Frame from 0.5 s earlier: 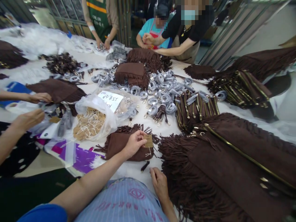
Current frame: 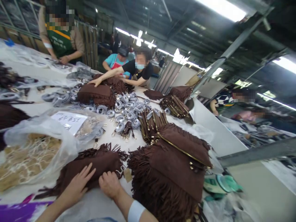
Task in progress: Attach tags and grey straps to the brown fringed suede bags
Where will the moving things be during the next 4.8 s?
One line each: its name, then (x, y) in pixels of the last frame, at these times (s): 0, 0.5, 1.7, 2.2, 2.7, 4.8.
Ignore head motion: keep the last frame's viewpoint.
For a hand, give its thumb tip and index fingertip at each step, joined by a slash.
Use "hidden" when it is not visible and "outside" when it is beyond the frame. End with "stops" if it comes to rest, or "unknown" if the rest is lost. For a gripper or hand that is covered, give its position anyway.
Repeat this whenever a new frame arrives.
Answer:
brown fringed suede bag: (92, 168) (110, 179) hidden hidden hidden hidden
left hand: (85, 186)/(97, 169) (66, 161)/(73, 151) (33, 195)/(44, 188) outside/(71, 207) (61, 199)/(67, 200) (148, 125)/(147, 129)
right hand: (102, 182)/(101, 179) (132, 160)/(127, 163) unknown

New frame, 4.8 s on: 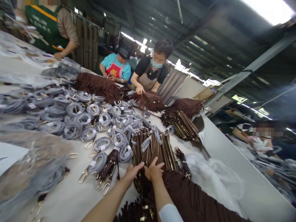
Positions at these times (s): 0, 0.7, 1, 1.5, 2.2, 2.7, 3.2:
stack of brown fringed bags with gold trim: (153, 154) (155, 154) (154, 156) (154, 157) outside outside outside
left hand: (143, 162)/(141, 166) (147, 158)/(144, 160) (146, 154)/(144, 153) (140, 155)/(141, 151) outside outside outside

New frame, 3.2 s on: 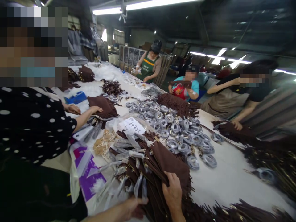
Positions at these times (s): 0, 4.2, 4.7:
stack of brown fringed bags with gold trim: (150, 176) (136, 179) (138, 184)
left hand: (147, 201)/(146, 200) (154, 201)/(162, 190) unknown
right hand: (167, 180)/(163, 173) (153, 202)/(160, 182) (144, 153)/(135, 139)

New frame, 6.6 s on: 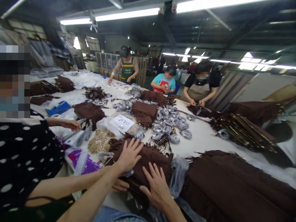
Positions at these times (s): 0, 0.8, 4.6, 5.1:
left hand: (138, 159)/(141, 148) (135, 156)/(138, 153) (117, 130)/(121, 129) (111, 156)/(122, 151)
right hand: (142, 189)/(142, 168) (164, 166)/(159, 158) unknown

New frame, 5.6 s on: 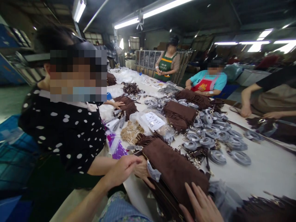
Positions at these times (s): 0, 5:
stack of brown fringed bags with gold trim: (171, 182) (177, 174)
left hand: (137, 164)/(146, 164) (162, 176)/(156, 168)

